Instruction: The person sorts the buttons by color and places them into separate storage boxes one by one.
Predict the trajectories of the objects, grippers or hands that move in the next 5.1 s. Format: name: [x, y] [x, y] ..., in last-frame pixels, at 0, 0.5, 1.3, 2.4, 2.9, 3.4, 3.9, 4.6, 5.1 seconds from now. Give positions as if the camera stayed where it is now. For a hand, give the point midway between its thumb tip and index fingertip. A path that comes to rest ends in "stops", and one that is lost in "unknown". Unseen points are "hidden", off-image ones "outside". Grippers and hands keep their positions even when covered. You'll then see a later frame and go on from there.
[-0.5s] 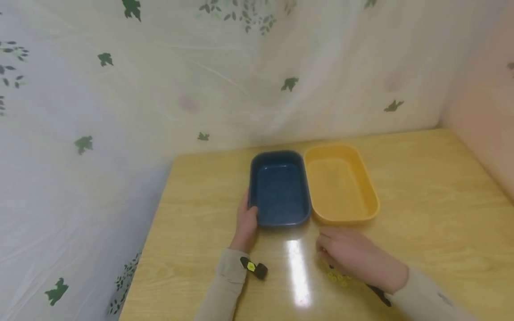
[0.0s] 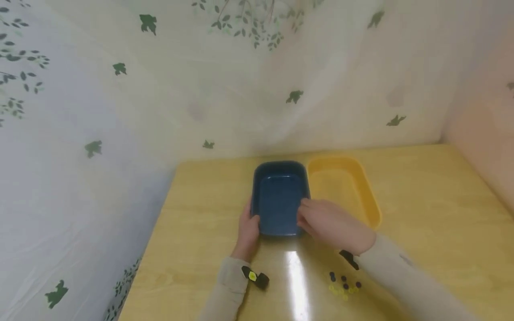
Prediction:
right hand: [301, 224] [292, 214] [291, 219] [290, 218] [289, 218] [305, 229] [327, 279] [331, 279] [331, 276]

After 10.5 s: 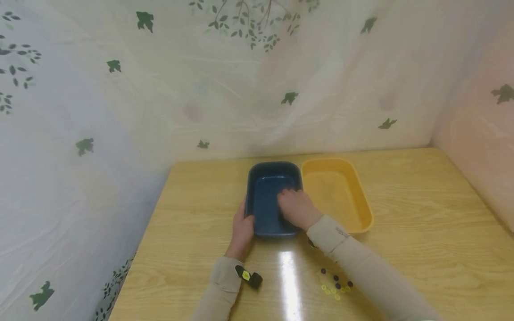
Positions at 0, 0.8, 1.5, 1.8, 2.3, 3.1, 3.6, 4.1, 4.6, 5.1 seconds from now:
right hand: [285, 205] [286, 206] [285, 209] [286, 208] [292, 209] [324, 246] [332, 268] [334, 272] [332, 272] [322, 270]

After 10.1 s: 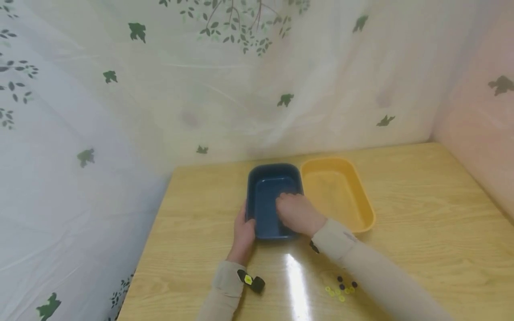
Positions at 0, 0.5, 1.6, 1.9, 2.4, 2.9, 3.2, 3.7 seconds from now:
right hand: [283, 211] [278, 214] [275, 212] [276, 211] [291, 218] [316, 241] [331, 257] [346, 276]

